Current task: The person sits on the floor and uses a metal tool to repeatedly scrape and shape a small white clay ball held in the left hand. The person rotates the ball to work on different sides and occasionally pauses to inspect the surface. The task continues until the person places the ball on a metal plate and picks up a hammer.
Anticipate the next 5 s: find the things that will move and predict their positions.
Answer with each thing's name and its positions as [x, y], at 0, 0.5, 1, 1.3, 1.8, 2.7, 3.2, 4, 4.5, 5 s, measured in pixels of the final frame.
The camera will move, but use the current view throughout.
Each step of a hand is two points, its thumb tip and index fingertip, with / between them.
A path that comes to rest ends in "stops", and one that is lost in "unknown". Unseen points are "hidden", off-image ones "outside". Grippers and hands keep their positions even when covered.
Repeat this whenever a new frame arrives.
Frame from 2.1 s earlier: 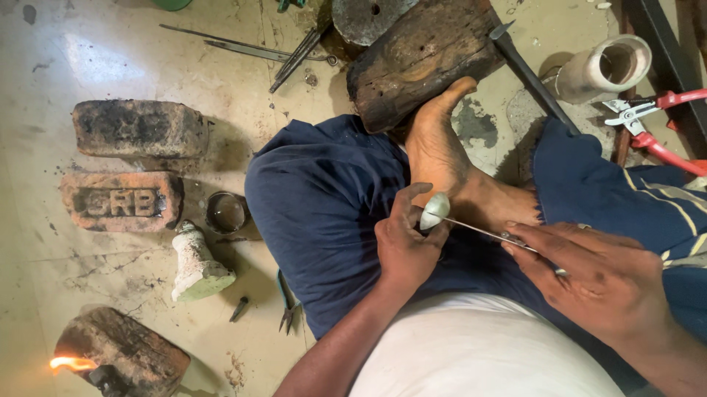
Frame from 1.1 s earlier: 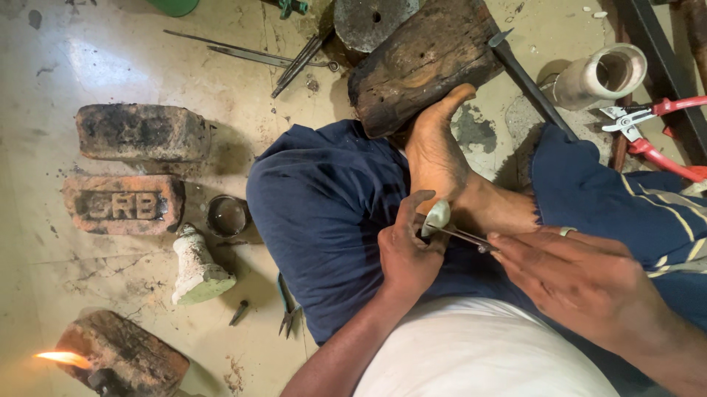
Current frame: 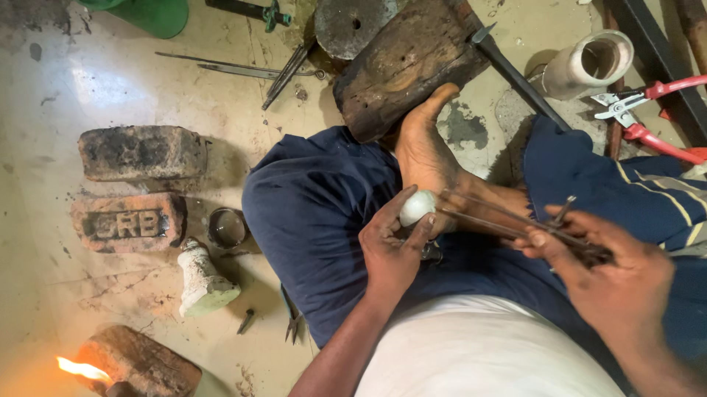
metal divider compass: [530, 229] [506, 240] [503, 241] [495, 244] [497, 224] [502, 222] [528, 214] [508, 230] [502, 231] [495, 237]
right hand: [542, 235]/[548, 215] [509, 250]/[522, 231] [512, 252]/[524, 233] [502, 252]/[519, 235] [502, 226]/[510, 200] [503, 222]/[515, 198] [552, 220]/[550, 212] [517, 242]/[529, 222] [518, 239]/[526, 222] [506, 246]/[519, 229]

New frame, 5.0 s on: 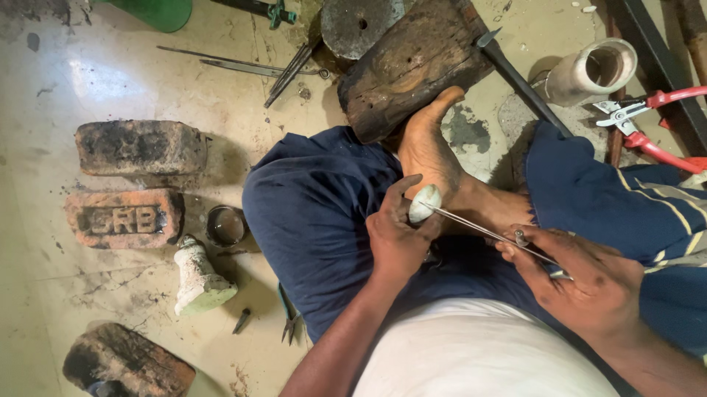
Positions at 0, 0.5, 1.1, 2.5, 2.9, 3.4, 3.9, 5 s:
metal divider compass: [502, 239] [492, 230] [510, 221] [520, 205] [513, 220] [537, 231] [520, 232] [478, 243]
left hand: [439, 214]/[416, 177] [433, 221]/[426, 184] [443, 215]/[425, 180] [443, 217]/[424, 179] [439, 216]/[416, 177] [443, 209]/[426, 188] [430, 214]/[413, 179] [444, 223]/[427, 190]
right hand: [512, 249]/[527, 231] [496, 244]/[509, 228] [511, 228]/[528, 204] [533, 209]/[537, 198] [526, 219]/[525, 210] [548, 232]/[555, 216] [526, 240]/[539, 225] [506, 272]/[506, 252]

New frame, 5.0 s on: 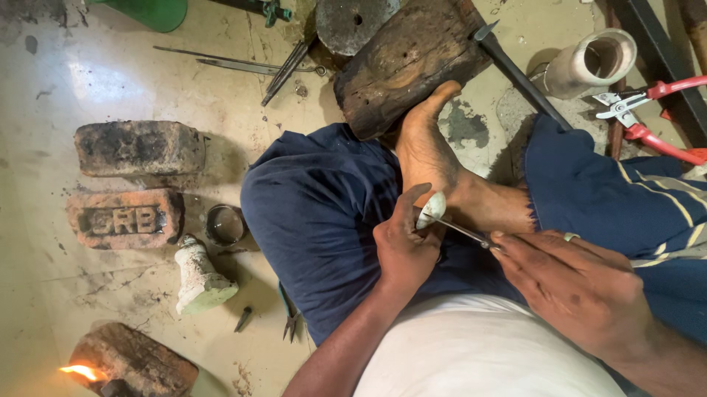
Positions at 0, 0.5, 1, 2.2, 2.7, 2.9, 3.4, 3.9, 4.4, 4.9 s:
metal divider compass: [477, 238] [510, 223] [514, 221] [513, 221] [570, 216] [544, 226] [516, 232] [511, 234] [473, 238] [503, 225]
left hand: [443, 218]/[426, 185] [442, 217]/[423, 177] [448, 218]/[429, 172] [447, 219]/[429, 177] [443, 207]/[416, 190] [434, 210]/[418, 176] [437, 212]/[419, 178] [441, 213]/[413, 175] [441, 215]/[423, 187] [442, 217]/[424, 182]
right hand: [506, 267]/[505, 247] [521, 233]/[537, 210] [527, 228]/[538, 207] [528, 217]/[525, 212] [580, 215]/[590, 199] [554, 232]/[562, 213] [525, 240]/[535, 225] [522, 245]/[538, 229] [507, 273]/[500, 250] [512, 237]/[529, 216]

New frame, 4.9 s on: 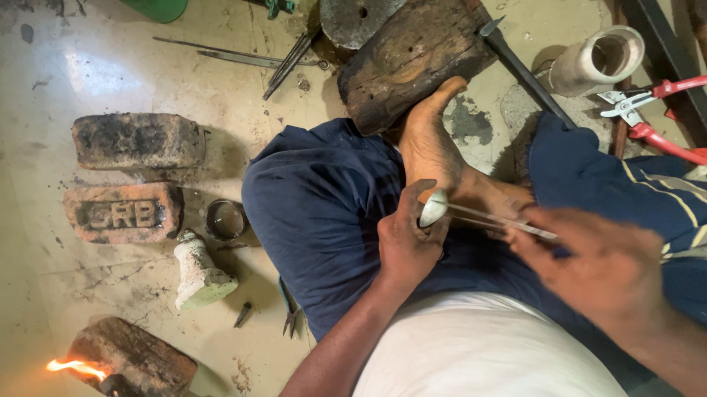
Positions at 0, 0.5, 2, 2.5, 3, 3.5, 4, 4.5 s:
metal divider compass: [508, 225] [514, 219] [537, 233] [527, 229] [509, 239] [519, 217] [507, 232] [517, 224]
right hand: [517, 237]/[534, 216] [525, 224]/[537, 201] [544, 237]/[555, 221] [532, 235]/[543, 221] [522, 252]/[528, 230] [530, 220]/[545, 195] [519, 241]/[533, 228] [547, 230]/[539, 223]

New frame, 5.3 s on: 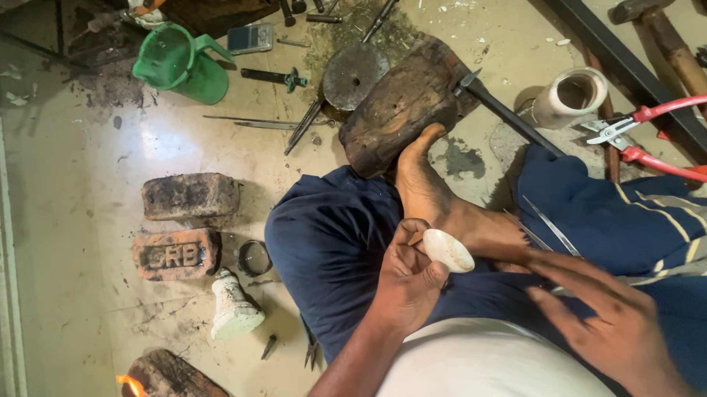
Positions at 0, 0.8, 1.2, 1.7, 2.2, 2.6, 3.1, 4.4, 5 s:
small white dome-shaped ball: [447, 250] [471, 265] [484, 266] [485, 272] [484, 273] [486, 275] [486, 278] [489, 273] [495, 271]
left hand: [443, 263]/[431, 226] [459, 269]/[461, 258] [463, 269]/[470, 247] [462, 269]/[470, 258] [462, 276]/[469, 265] [463, 277]/[471, 266] [464, 272]/[476, 261] [475, 288]/[471, 260] [478, 286]/[478, 249]
right hand: [537, 298]/[538, 269] [496, 286]/[481, 264] [510, 288]/[500, 262] [525, 278]/[510, 259] [523, 278]/[507, 263] [523, 279]/[506, 265] [521, 272]/[507, 264] [526, 268]/[511, 257] [534, 271]/[516, 255]

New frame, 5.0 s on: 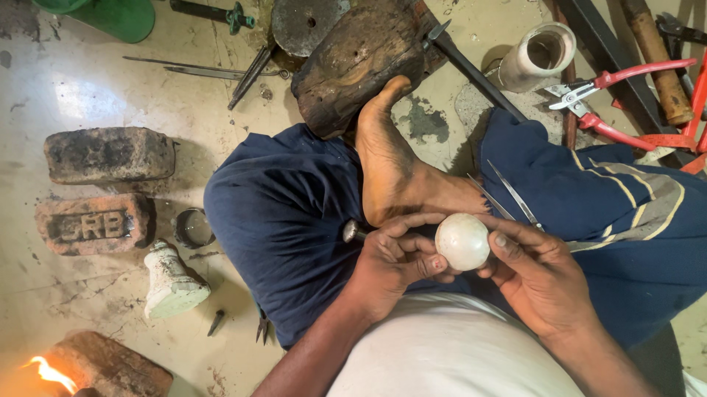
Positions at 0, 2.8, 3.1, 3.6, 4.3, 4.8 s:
small white dome-shaped ball: [462, 241] [231, 126] [268, 120] [274, 120] [273, 117] [267, 109]
dark wooden block: [362, 65] [362, 65] [362, 65] [369, 81] [377, 87] outside
left hand: [445, 257]/[445, 218] [234, 125]/[231, 106] [275, 116]/[270, 105] [280, 115]/[272, 107] [278, 112]/[275, 106] [272, 104]/[270, 101]
right hand: [501, 240]/[483, 224] [582, 189]/[621, 148] [382, 68]/[412, 1] [373, 149]/[303, 82] [384, 135]/[309, 91] [437, 32]/outside

